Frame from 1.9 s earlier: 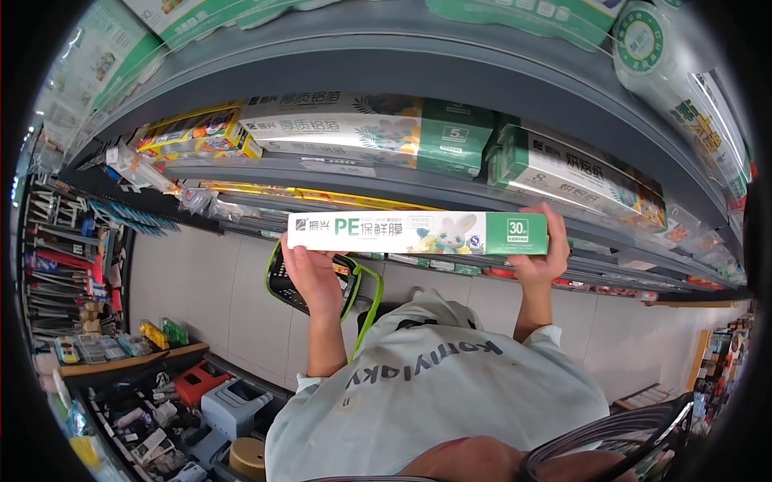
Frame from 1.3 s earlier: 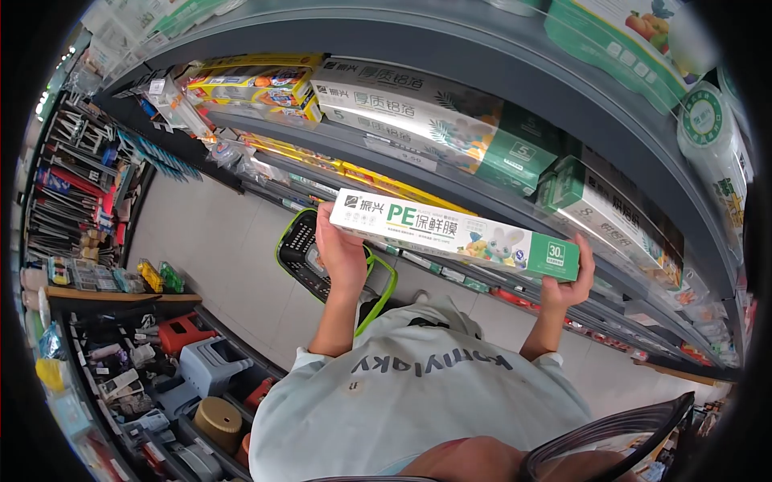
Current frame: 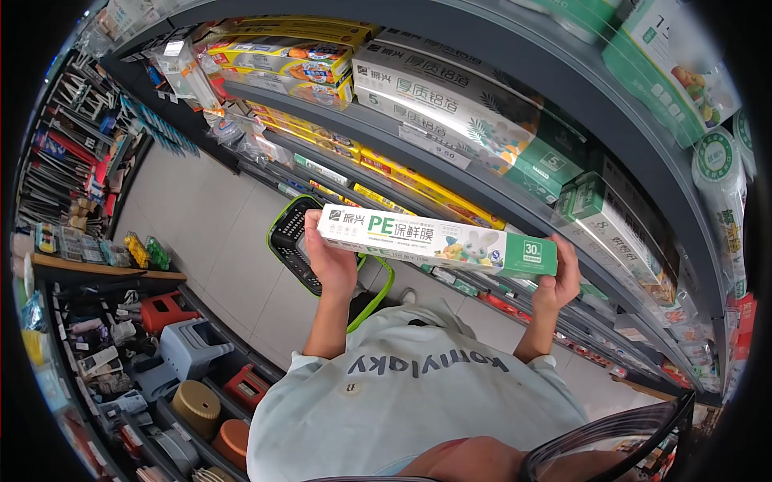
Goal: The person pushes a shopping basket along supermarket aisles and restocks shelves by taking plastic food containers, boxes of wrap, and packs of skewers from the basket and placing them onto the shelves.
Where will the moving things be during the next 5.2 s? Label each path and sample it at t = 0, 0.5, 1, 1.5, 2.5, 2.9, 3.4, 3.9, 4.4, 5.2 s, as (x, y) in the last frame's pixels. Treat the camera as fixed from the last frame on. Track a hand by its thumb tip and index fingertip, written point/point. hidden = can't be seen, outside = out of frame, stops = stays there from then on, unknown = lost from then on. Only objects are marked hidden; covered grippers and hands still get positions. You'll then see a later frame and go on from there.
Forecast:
white and green PE cling wrap box: (438, 240) (440, 247) (431, 252) (433, 240) (531, 300) (562, 293) (561, 270) hidden hidden hidden
left hand: (304, 228)/(327, 223) (309, 224)/(332, 214) (316, 220)/(331, 232) (317, 215)/(335, 199) (475, 292)/(478, 257) (506, 282)/(514, 249) (519, 251)/(520, 219) (526, 238)/(528, 220) (524, 236)/(525, 232) (378, 307)/(363, 288)
right hand: (544, 278)/(556, 234) (556, 271)/(549, 238) (542, 260)/(535, 247) (517, 273)/(533, 239) (586, 330)/(590, 321) (608, 324)/(613, 312) (598, 302)/(612, 300) (605, 292)/(622, 292) (603, 287)/(619, 288) (432, 298)/(436, 271)

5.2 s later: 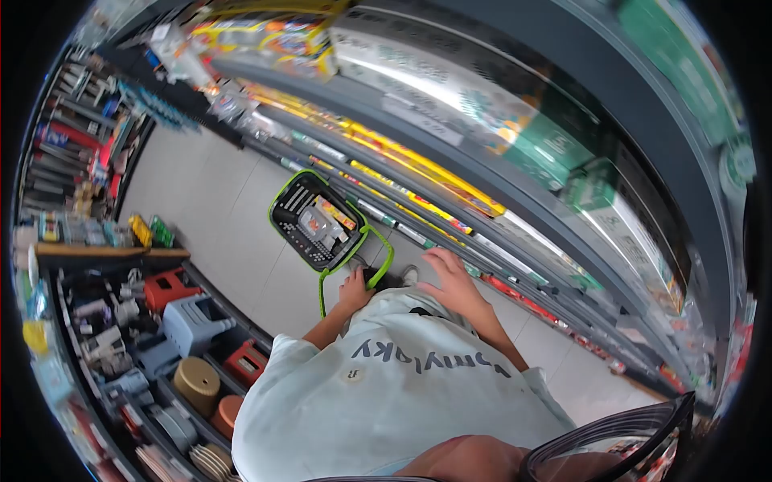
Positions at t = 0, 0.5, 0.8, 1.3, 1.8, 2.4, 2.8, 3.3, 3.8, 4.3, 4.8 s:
black shopping basket with green rim and handle: (317, 221) (301, 223) (291, 221) (252, 204) (232, 183) (218, 162) (206, 157) (201, 157) (205, 156) (209, 158) (228, 163)
left hand: (373, 288)/(359, 267) (351, 309)/(343, 303) (322, 309)/(317, 302) (267, 282)/(265, 286) (234, 249)/(229, 258) (221, 204)/(218, 212) (196, 197)/(195, 205) (177, 195)/(179, 204) (177, 186)/(176, 195) (174, 181)/(173, 185) (186, 191)/(185, 192)
right hand: (423, 283)/(429, 254) (372, 291)/(362, 269) (363, 279)/(360, 269) (306, 251)/(306, 243) (265, 216)/(270, 215) (234, 176)/(247, 167) (213, 172)/(226, 165) (193, 170)/(203, 162) (199, 158)/(208, 153) (195, 141)/(204, 139) (219, 163)/(224, 161)

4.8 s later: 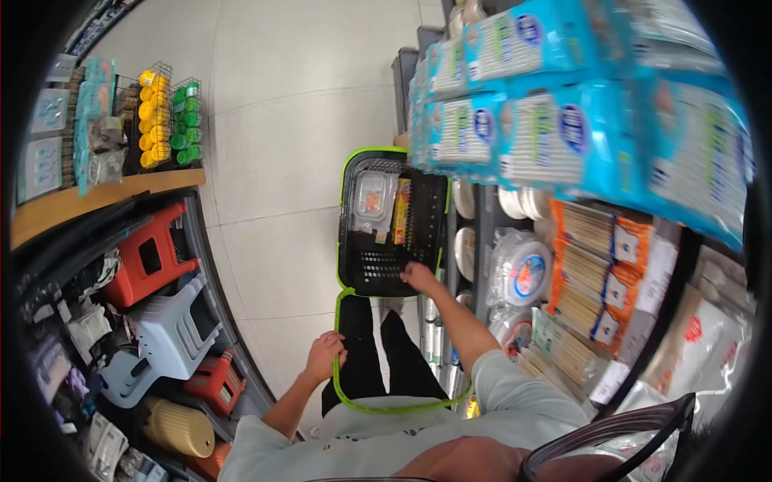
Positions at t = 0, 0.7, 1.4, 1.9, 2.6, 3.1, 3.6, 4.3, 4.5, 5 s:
clear pack of bamboo skewers: (374, 201) (374, 201) (381, 209) (380, 292) (419, 354) (476, 350) (501, 311) (519, 308) (515, 309) (517, 292)
left hand: (345, 353)/(341, 352) (344, 334)/(339, 332) (343, 335)/(338, 333) (345, 322)/(338, 307) (483, 442)/(489, 428) (515, 450)/(521, 430) (476, 431)/(473, 411) (421, 414)/(413, 401) (420, 412)/(412, 401) (411, 403)/(403, 394)
right hand: (401, 276)/(407, 274) (385, 224)/(392, 216) (382, 224)/(383, 225) (403, 317)/(401, 313) (545, 457)/(537, 441) outside/(552, 481) (563, 409)/(563, 394) (568, 421)/(572, 409) (568, 414)/(569, 400) (570, 391)/(573, 379)

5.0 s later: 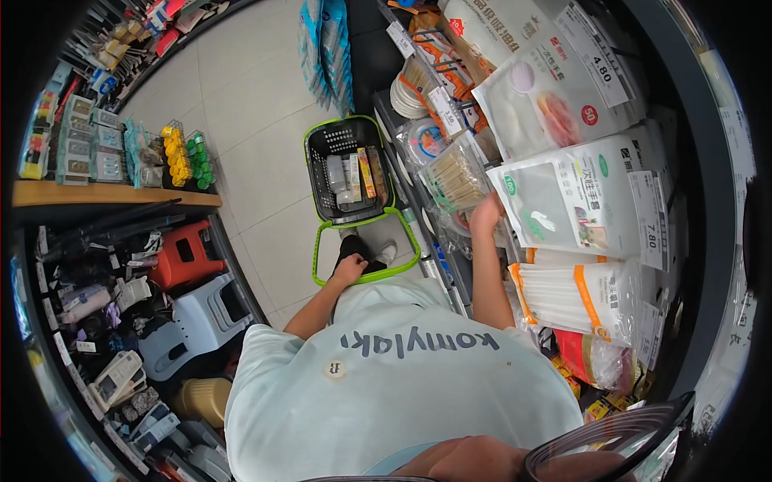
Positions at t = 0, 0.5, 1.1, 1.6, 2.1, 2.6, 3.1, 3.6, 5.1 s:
clear pack of bamboo skewers: (456, 176) (456, 174) (456, 178) (455, 175) (454, 178) (450, 179) (448, 181) (466, 162) (467, 171)
left hand: (367, 263)/(362, 261) (363, 262)/(359, 261) (362, 262)/(359, 262) (362, 262)/(359, 262) (362, 261)/(359, 261) (362, 261)/(360, 261) (361, 261)/(359, 262) (360, 261)/(357, 262) (359, 300)/(354, 301)
right hand: (492, 187)/(499, 184) (486, 189)/(497, 182) (488, 191)/(494, 186) (488, 190)/(494, 185) (484, 190)/(487, 182) (488, 189)/(491, 181) (491, 185)/(486, 170) (495, 180)/(502, 172) (411, 285)/(419, 287)

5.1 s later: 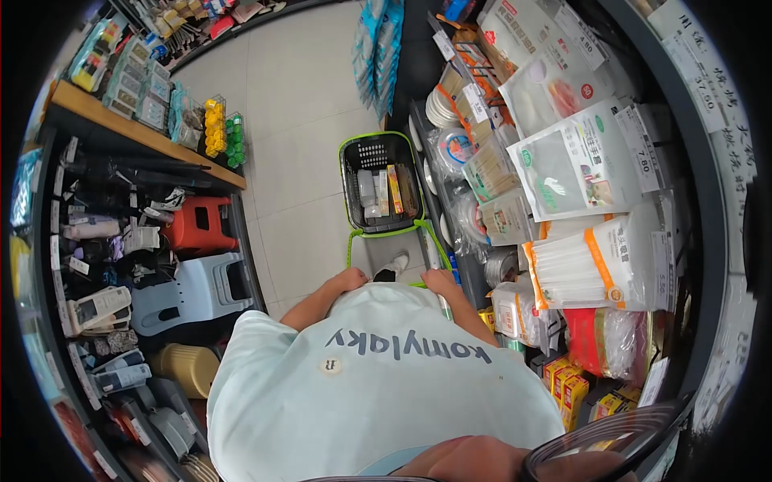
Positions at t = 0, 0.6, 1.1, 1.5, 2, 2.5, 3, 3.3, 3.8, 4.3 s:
black shopping basket with green rim and handle: (381, 182) (357, 212) (361, 257) (388, 292) (410, 323) (405, 341) (400, 366) (406, 383) (429, 407) (434, 413)
left hand: (369, 280)/(364, 283) (332, 332)/(328, 324) (333, 359)/(333, 354) (380, 393)/(380, 388) (414, 415)/(410, 407) (402, 436)/(400, 429) (384, 454)/(386, 449) (388, 451)/(387, 447) (418, 466)/(414, 459) (423, 473)/(420, 467)
right hand: (423, 274)/(430, 279) (375, 329)/(385, 326) (384, 357)/(394, 357) (433, 378)/(442, 377) (460, 392)/(468, 390) (446, 416)/(452, 414) (433, 445)/(437, 442) (443, 457)/(445, 454) (466, 470)/(469, 467) (467, 469)/(472, 465)

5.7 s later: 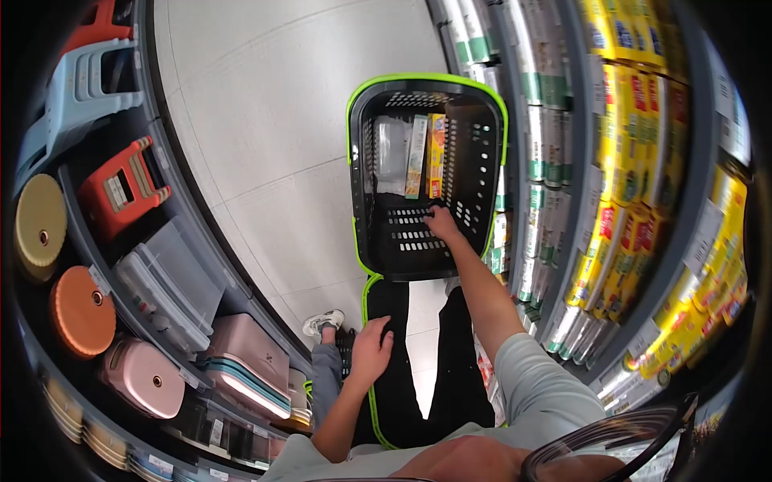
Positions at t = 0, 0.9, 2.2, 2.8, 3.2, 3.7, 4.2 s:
baking paper box with green and orange ends: (416, 157) (419, 187) hidden hidden hidden hidden hidden
left hand: (390, 334)/(388, 318) (419, 365)/(417, 353) unknown

